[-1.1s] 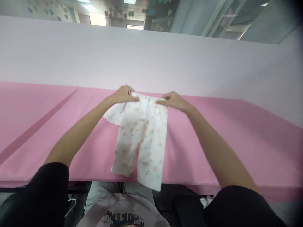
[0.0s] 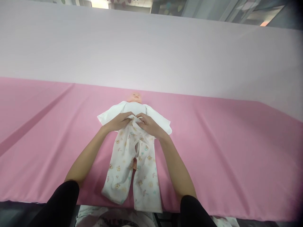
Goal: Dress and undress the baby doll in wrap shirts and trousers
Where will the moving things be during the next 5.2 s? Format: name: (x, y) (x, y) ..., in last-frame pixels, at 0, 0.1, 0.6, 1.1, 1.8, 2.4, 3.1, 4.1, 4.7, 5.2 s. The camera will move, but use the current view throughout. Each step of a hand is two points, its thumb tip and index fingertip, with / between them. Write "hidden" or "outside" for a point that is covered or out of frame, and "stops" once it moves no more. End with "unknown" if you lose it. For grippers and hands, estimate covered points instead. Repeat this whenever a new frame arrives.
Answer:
white patterned baby trousers: (134, 154) (134, 155) (134, 156) (135, 153) (136, 147) (138, 147) (138, 148) (141, 147) (142, 147) (145, 147)
left hand: (131, 120)/(135, 122) (132, 120)/(135, 123) (135, 135)/(131, 130) (132, 123)/(130, 124) (127, 123)/(129, 123) (128, 126)/(131, 124) (136, 124)/(139, 119) (131, 130)/(129, 126) (137, 125)/(142, 122) (138, 124)/(143, 123)
right hand: (136, 123)/(135, 122) (134, 127)/(135, 124) (135, 127)/(135, 128) (130, 131)/(133, 128) (130, 131)/(129, 125) (132, 125)/(131, 123) (134, 136)/(134, 130) (134, 128)/(132, 121) (139, 127)/(135, 123) (143, 131)/(139, 130)

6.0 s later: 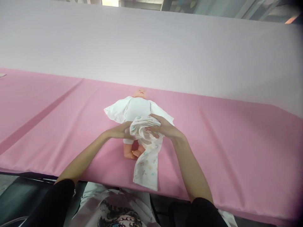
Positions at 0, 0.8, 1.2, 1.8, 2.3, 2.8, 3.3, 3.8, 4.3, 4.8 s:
white patterned baby trousers: (148, 144) (156, 160) (147, 143) (136, 141) (133, 139) (138, 137) (140, 141) (138, 137) (136, 129) (142, 134)
left hand: (134, 140)/(141, 127) (135, 137)/(132, 125) (139, 129)/(138, 119) (137, 124)/(133, 125) (140, 128)/(142, 126) (135, 130)/(136, 117) (126, 122)/(132, 117) (123, 126)/(130, 118) (124, 118)/(125, 109) (136, 131)/(140, 125)
right hand: (146, 129)/(146, 124) (164, 164)/(148, 147) (142, 138)/(138, 124) (141, 131)/(137, 135) (140, 128)/(137, 126) (142, 130)/(135, 126) (136, 126)/(131, 120) (136, 134)/(126, 135) (135, 142)/(129, 144) (127, 144)/(126, 147)

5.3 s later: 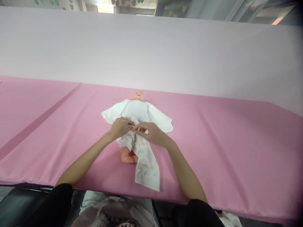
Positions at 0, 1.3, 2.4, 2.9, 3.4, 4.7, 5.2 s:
white patterned baby trousers: (140, 146) (139, 142) (140, 140) (138, 139) (137, 139) (136, 136) (134, 135)
left hand: (131, 127)/(133, 127) (122, 121)/(136, 118) (128, 127)/(133, 125) (134, 130)/(136, 129) (133, 129)/(139, 126) (137, 129)/(140, 127) (136, 126)/(139, 125)
right hand: (137, 131)/(133, 132) (137, 122)/(140, 125) (136, 123)/(132, 123) (137, 122)/(134, 122) (139, 124)/(135, 123) stops

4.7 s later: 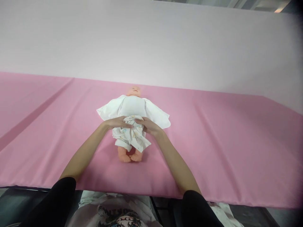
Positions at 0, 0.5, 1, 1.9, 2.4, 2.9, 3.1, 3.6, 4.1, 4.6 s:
white patterned baby trousers: (133, 134) (131, 133) (131, 132) (130, 133) (130, 131) (131, 137) (131, 138) (129, 141) (129, 144) (130, 142)
left hand: (133, 127)/(137, 124) (132, 124)/(136, 122) (131, 128)/(135, 125) (128, 126)/(133, 125) (131, 129)/(136, 125) (125, 142)/(134, 135) (129, 139)/(128, 135) (129, 139)/(130, 134) (127, 150)/(131, 143) (132, 141)/(128, 138)
right hand: (133, 121)/(132, 120) (133, 122)/(131, 122) (132, 120)/(130, 120) (131, 134)/(127, 129) (134, 126)/(131, 124) (134, 138)/(135, 128) (138, 141)/(141, 132) (133, 153)/(142, 141) (150, 127)/(147, 126) (140, 128)/(141, 117)

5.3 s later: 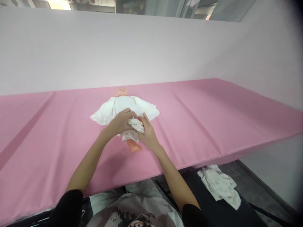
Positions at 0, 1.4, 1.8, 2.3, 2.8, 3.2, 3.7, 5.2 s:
white patterned baby trousers: (134, 129) (133, 131) (132, 131) (136, 131) (138, 131) (139, 132) (138, 129) (138, 130)
left hand: (136, 126)/(136, 122) (134, 132)/(139, 126) (125, 132)/(136, 127) (132, 133)/(139, 125) (136, 139)/(148, 126) (137, 139)/(146, 125) (138, 132)/(140, 120) (133, 120)/(137, 118)
right hand: (137, 128)/(136, 118) (135, 133)/(137, 121) (139, 134)/(137, 122) (144, 132)/(142, 123) (146, 134)/(145, 123) (145, 134)/(145, 123) (146, 134)/(142, 125) (133, 119)/(136, 119)

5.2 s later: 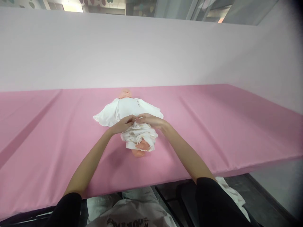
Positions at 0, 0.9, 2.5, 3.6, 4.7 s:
white patterned baby trousers: (139, 134) (137, 131) (136, 131) (134, 129) (133, 127)
left hand: (135, 123)/(139, 121) (122, 120)/(118, 125) (123, 119)/(121, 122) (120, 114)/(118, 116) (121, 118)/(120, 117)
right hand: (135, 122)/(138, 122) (150, 119)/(154, 121) (144, 118)/(149, 118) unknown

